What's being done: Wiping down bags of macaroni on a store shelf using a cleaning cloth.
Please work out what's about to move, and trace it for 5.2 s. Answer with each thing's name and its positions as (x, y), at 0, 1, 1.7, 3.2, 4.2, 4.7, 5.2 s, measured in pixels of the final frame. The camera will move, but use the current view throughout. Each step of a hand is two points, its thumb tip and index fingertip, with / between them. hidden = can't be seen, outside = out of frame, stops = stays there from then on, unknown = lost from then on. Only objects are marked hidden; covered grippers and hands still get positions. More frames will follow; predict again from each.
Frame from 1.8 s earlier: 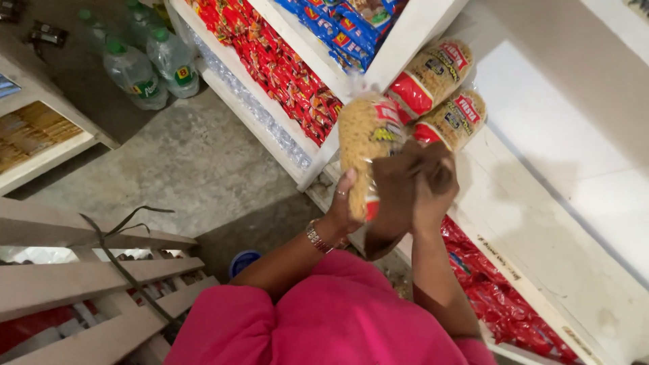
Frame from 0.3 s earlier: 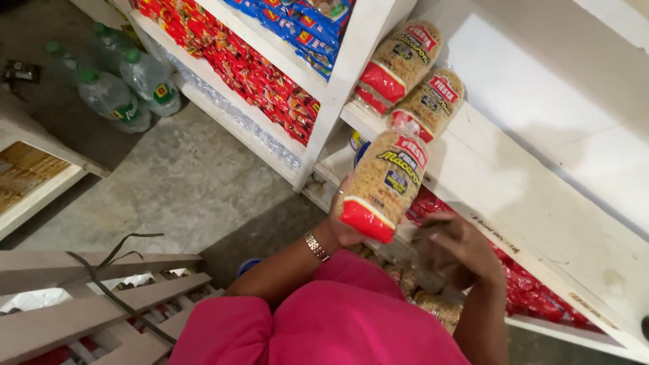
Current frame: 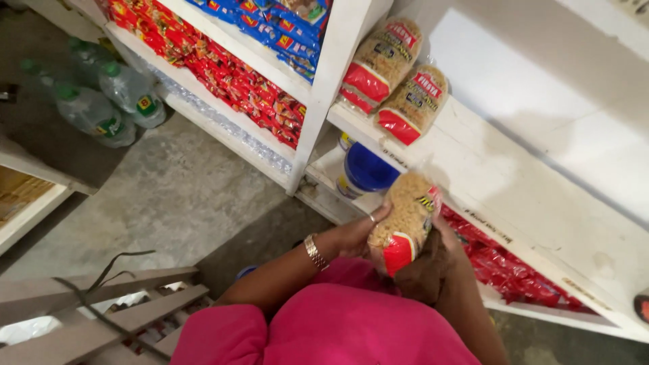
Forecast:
brown cleaning cloth: (423, 272) (430, 105) (484, 243) outside outside outside outside
bag of Fiesta macaroni: (404, 221) (421, 63) (406, 92) hidden hidden hidden hidden
bag of Fiesta macaroni: hidden hidden hidden (405, 313) (431, 328) (449, 348) (402, 335)
left hand: (384, 199)/(412, 214) (391, 83)/(385, 53) (470, 56)/(458, 32) (329, 314)/(328, 310) (402, 323)/(404, 309) (392, 330)/(394, 316) (388, 309)/(390, 303)
right hand: (444, 209)/(414, 206) (443, 47)/(439, 62) (533, 228)/(530, 223) outside outside outside outside

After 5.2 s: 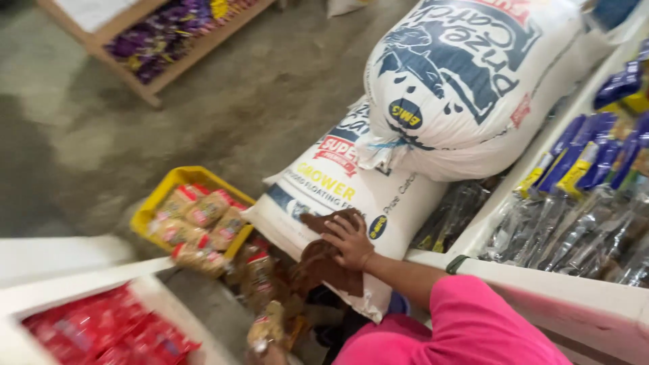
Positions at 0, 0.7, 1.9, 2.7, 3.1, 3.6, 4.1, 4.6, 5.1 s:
brown cleaning cloth: (327, 259) (359, 301) outside outside outside outside outside outside outside
bag of Fiesta macaroni: (267, 330) outside outside outside outside outside outside outside outside
left hand: (268, 348)/(261, 346) outside outside outside outside outside outside outside outside
right hand: (335, 256)/(322, 236) (361, 308)/(349, 266) outside outside outside outside outside outside outside

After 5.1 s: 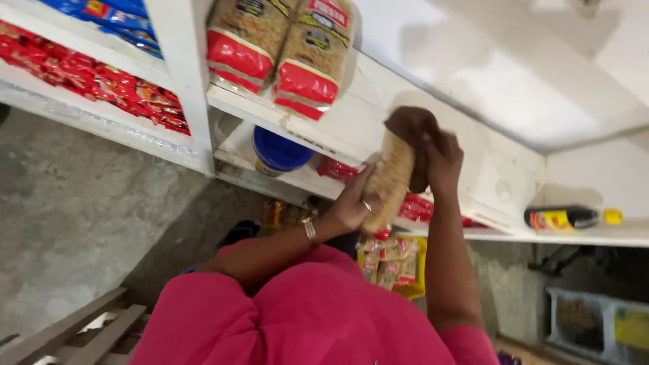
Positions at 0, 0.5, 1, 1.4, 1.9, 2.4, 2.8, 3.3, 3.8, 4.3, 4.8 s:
brown cleaning cloth: (416, 137) (434, 157) (396, 147) (364, 206) (411, 140) (354, 212) (406, 138) (375, 163) (380, 156) (414, 197) (418, 191)
bag of Fiesta macaroni: (390, 182) (382, 181) (377, 190) (389, 172) (381, 185) (389, 165) (375, 175) (363, 186) (378, 123) (393, 141) (404, 147)
left hand: (383, 195)/(375, 164) (356, 168)/(386, 177) (352, 168)/(377, 182) (356, 175)/(374, 181) (361, 183)/(383, 190) (367, 196)/(372, 183) (363, 174)/(370, 174) (355, 166)/(373, 186) (375, 140)/(404, 145) (398, 161)/(417, 162) (415, 159)/(422, 164)
right hand: (426, 136)/(431, 132) (445, 159)/(455, 144) (404, 145)/(404, 131) (361, 219)/(362, 206) (423, 141)/(430, 133) (349, 226)/(344, 204) (415, 126)/(421, 119) (393, 150)/(399, 145) (379, 173)/(393, 139) (407, 220)/(415, 207) (414, 207)/(423, 203)

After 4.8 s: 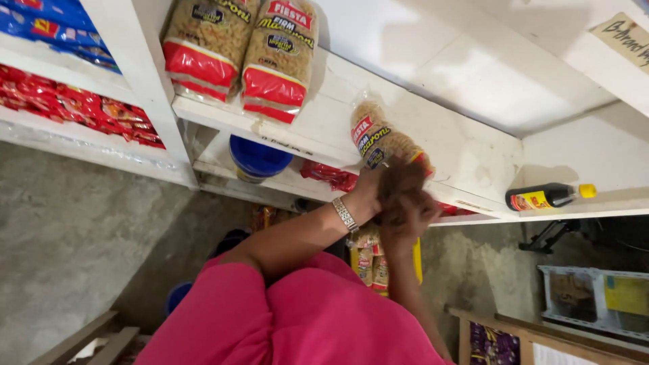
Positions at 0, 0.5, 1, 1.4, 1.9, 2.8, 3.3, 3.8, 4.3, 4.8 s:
brown cleaning cloth: (402, 185) (413, 210) (401, 201) (376, 185) (374, 227) (336, 195) (358, 233) (392, 213) (375, 137) (315, 195)
bag of Fiesta macaroni: (385, 142) (416, 159) (374, 184) (386, 193) (349, 181) (326, 155) (325, 160) (315, 175) (324, 187) (330, 174)
left hand: (397, 153)/(403, 158) (404, 206)/(381, 152) (387, 205)/(368, 140) (373, 201)/(375, 152) (357, 158)/(345, 131) (319, 125)/(317, 107) (301, 113)/(312, 106) (271, 130)/(332, 115) (299, 140)/(347, 143) (286, 129)/(347, 137)
right hand: (399, 200)/(407, 196) (432, 188)/(438, 174) (406, 197)/(413, 172) (358, 194)/(362, 186) (371, 217)/(378, 213) (325, 211)/(320, 206) (363, 216)/(355, 191) (408, 203)/(411, 187) (365, 123)/(369, 121) (300, 200)/(297, 185)

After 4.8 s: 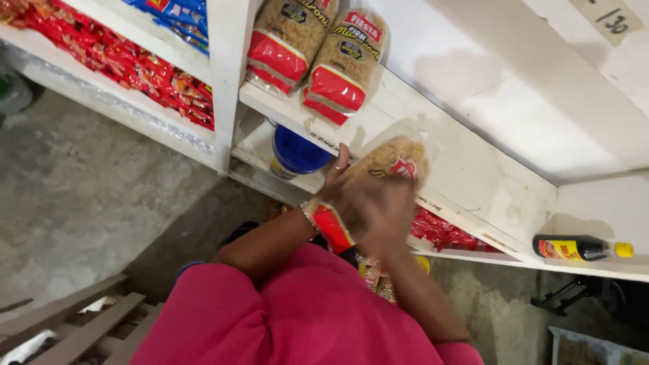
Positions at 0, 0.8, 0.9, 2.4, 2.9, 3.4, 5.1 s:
brown cleaning cloth: (363, 203) (424, 150) (451, 150) (351, 58) (309, 139) (447, 305) (340, 326)
bag of Fiesta macaroni: (375, 188) (371, 195) (373, 189) (323, 28) (309, 29) outside outside
left hand: (340, 139)/(396, 156) (348, 143)/(396, 158) (343, 140)/(393, 160) (308, 101)/(295, 72) (293, 111)/(275, 78) (371, 186)/(376, 170) unknown
right hand: (347, 205)/(347, 190) (419, 136)/(433, 135) (452, 142)/(468, 136) (372, 21)/(366, 14) (308, 129)/(303, 60) (474, 304)/(471, 302) (347, 322)/(351, 324)

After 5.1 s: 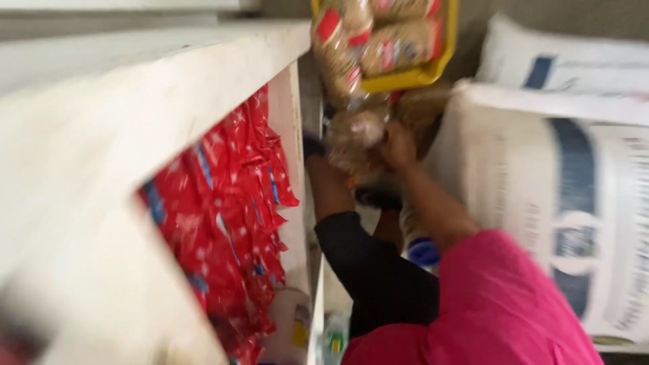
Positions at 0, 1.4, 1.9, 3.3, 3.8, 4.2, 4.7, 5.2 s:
brown cleaning cloth: (381, 157) outside outside outside outside outside outside outside
bag of Fiesta macaroni: (355, 140) outside outside outside outside outside outside outside
right hand: (375, 143)/(378, 131) outside outside outside outside outside outside outside

